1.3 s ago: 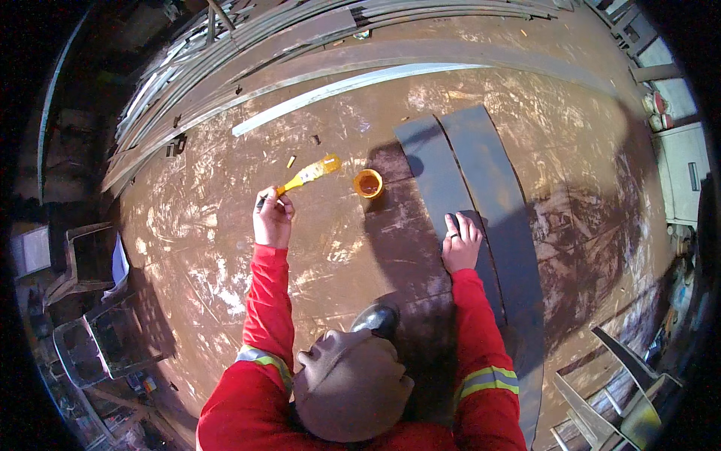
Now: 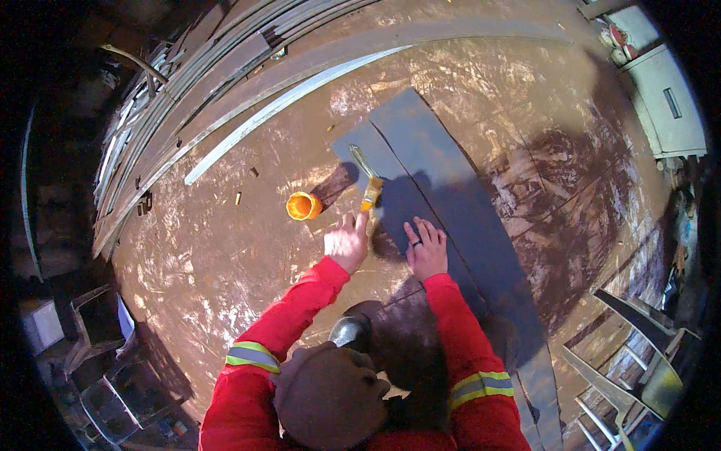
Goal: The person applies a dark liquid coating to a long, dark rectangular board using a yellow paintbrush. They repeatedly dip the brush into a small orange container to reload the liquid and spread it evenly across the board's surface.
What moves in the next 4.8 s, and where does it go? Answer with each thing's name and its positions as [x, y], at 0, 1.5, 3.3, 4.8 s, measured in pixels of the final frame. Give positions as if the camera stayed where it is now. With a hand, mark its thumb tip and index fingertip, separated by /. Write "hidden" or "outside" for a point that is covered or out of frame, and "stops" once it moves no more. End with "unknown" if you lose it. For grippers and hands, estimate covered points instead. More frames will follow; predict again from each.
yellow paintbrush: [368, 201] [346, 156] [349, 167] [349, 159]
left hand: [358, 231]/[363, 215] [355, 184]/[346, 167] [351, 195]/[345, 183] [355, 184]/[349, 175]

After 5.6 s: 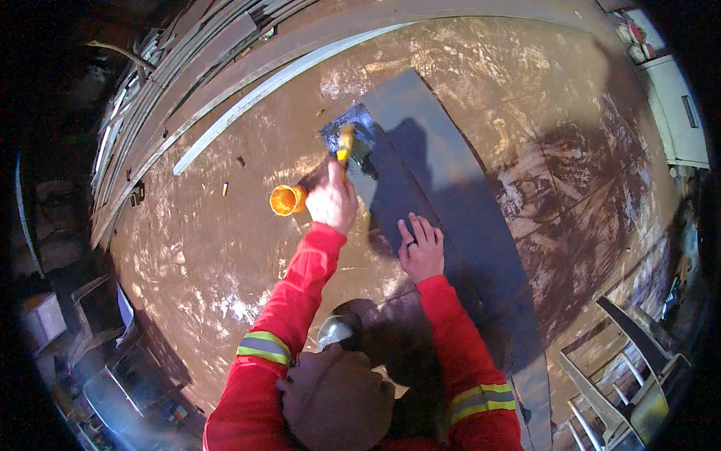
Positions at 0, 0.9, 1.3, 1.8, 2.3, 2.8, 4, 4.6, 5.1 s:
yellow paintbrush: [344, 151] [374, 171] [359, 174] [367, 206] [345, 196] [338, 196] [369, 165] [369, 173] [388, 188]
left hand: [346, 179]/[339, 165] [365, 199]/[367, 184] [352, 200]/[352, 182] [353, 226]/[357, 211] [339, 227]/[338, 210] [334, 223]/[331, 209] [359, 187]/[360, 176] [356, 198]/[362, 183] [378, 210]/[378, 197]

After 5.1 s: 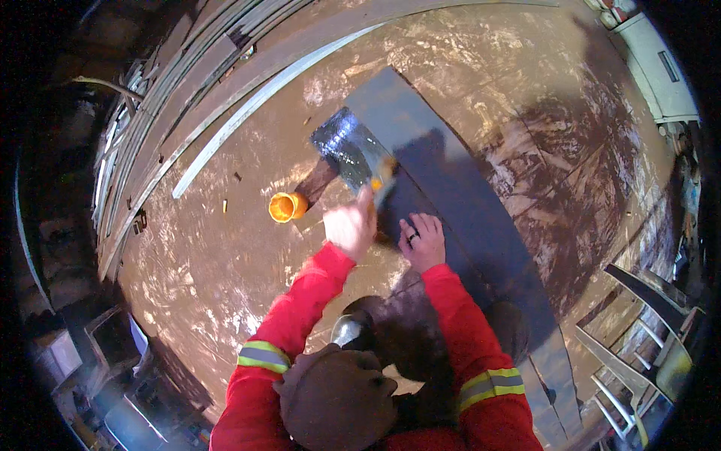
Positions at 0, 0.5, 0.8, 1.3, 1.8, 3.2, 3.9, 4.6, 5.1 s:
yellow paintbrush: [377, 183] [257, 221] [269, 211] [269, 207] [260, 230] [333, 129] [344, 116] [345, 118] [370, 141]
left hand: [371, 206]/[369, 193] [254, 235]/[249, 221] [259, 218]/[261, 209] [263, 213]/[261, 205] [243, 245]/[249, 239] [309, 160]/[313, 146] [342, 135]/[339, 129] [350, 139]/[344, 133] [368, 166]/[364, 156]
right hand: [406, 234]/[405, 220] [415, 240]/[409, 222] [415, 236]/[407, 220] [413, 236]/[409, 218] [416, 233]/[431, 202] [427, 237]/[428, 213] [423, 239]/[425, 214] [423, 242]/[424, 219] [423, 245]/[425, 220]

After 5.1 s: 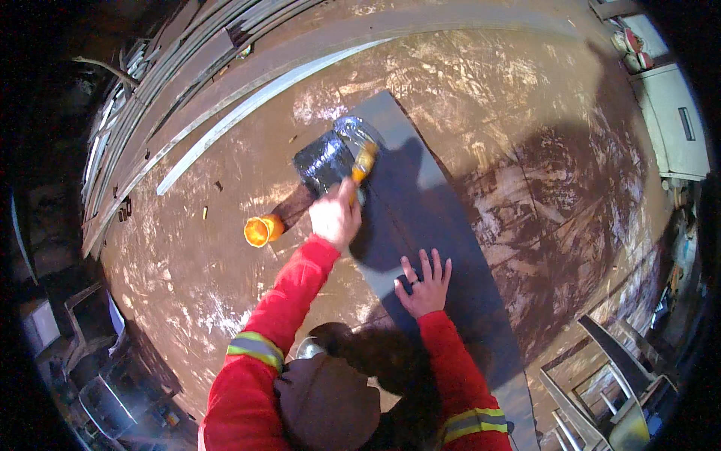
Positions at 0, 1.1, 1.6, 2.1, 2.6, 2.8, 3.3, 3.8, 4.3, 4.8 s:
yellow paintbrush: [359, 171] [353, 155] [392, 165] [381, 195] [379, 141] [362, 138] [375, 123] [395, 109] [394, 105] [371, 132]
longer dark rectangular board: [448, 246] [447, 227] stops
left hand: [354, 198]/[352, 187] [350, 180]/[345, 172] [380, 194]/[382, 183] [367, 218]/[369, 207] [374, 169]/[376, 157] [362, 164]/[361, 155] [373, 147]/[372, 138] [392, 136]/[393, 126] [389, 133]/[386, 123] [366, 157]/[364, 148]
right hand: [399, 280]/[404, 258] [442, 257]/[437, 238] [441, 260]/[434, 242] [438, 262]/[433, 242] stops

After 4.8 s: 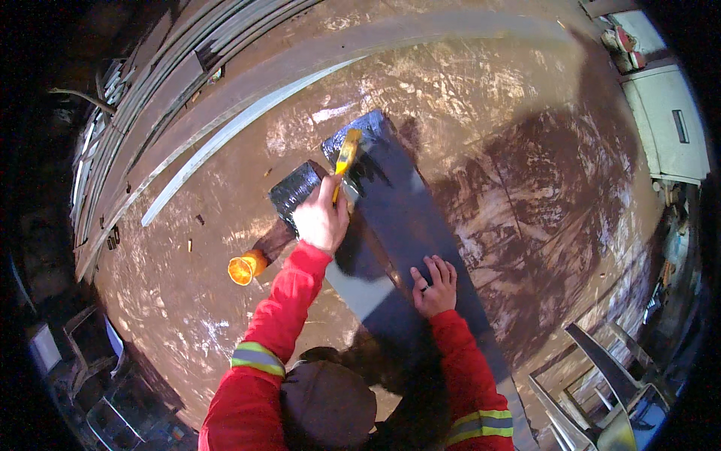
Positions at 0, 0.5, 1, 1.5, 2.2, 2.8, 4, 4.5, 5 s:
yellow paintbrush: [344, 163] [347, 190] [343, 182] [358, 169] [370, 150] [379, 159] [353, 199] [385, 161] [392, 204]
left hand: [339, 191]/[337, 182] [342, 216]/[340, 208] [341, 210]/[340, 202] [350, 197]/[352, 190] [365, 180]/[365, 169] [368, 184]/[368, 177] [353, 224]/[353, 214] [377, 193]/[375, 190] [380, 220]/[377, 214]

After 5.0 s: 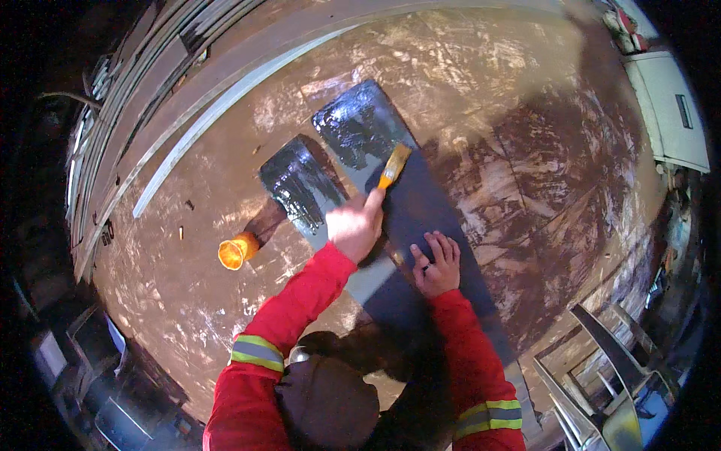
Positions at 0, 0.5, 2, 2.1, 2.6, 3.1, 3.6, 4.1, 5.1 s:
yellow paintbrush: [388, 177] [324, 163] [317, 145] [316, 137] [362, 224] [345, 208] [341, 204] [361, 153] [195, 289]
left hand: [375, 194]/[372, 188] [326, 201]/[324, 193] [320, 173]/[312, 166] [321, 165]/[313, 157] [349, 241]/[346, 234] [341, 240]/[340, 233] [334, 232]/[331, 220] [354, 190]/[359, 177] [193, 304]/[187, 294]
right hand: [417, 261]/[412, 244] [420, 260]/[413, 243] [419, 259]/[413, 242] [418, 258]/[411, 241] [418, 260]/[412, 242] [418, 257]/[412, 242] [419, 259]/[413, 242] [415, 258]/[411, 242] [430, 255]/[420, 237]

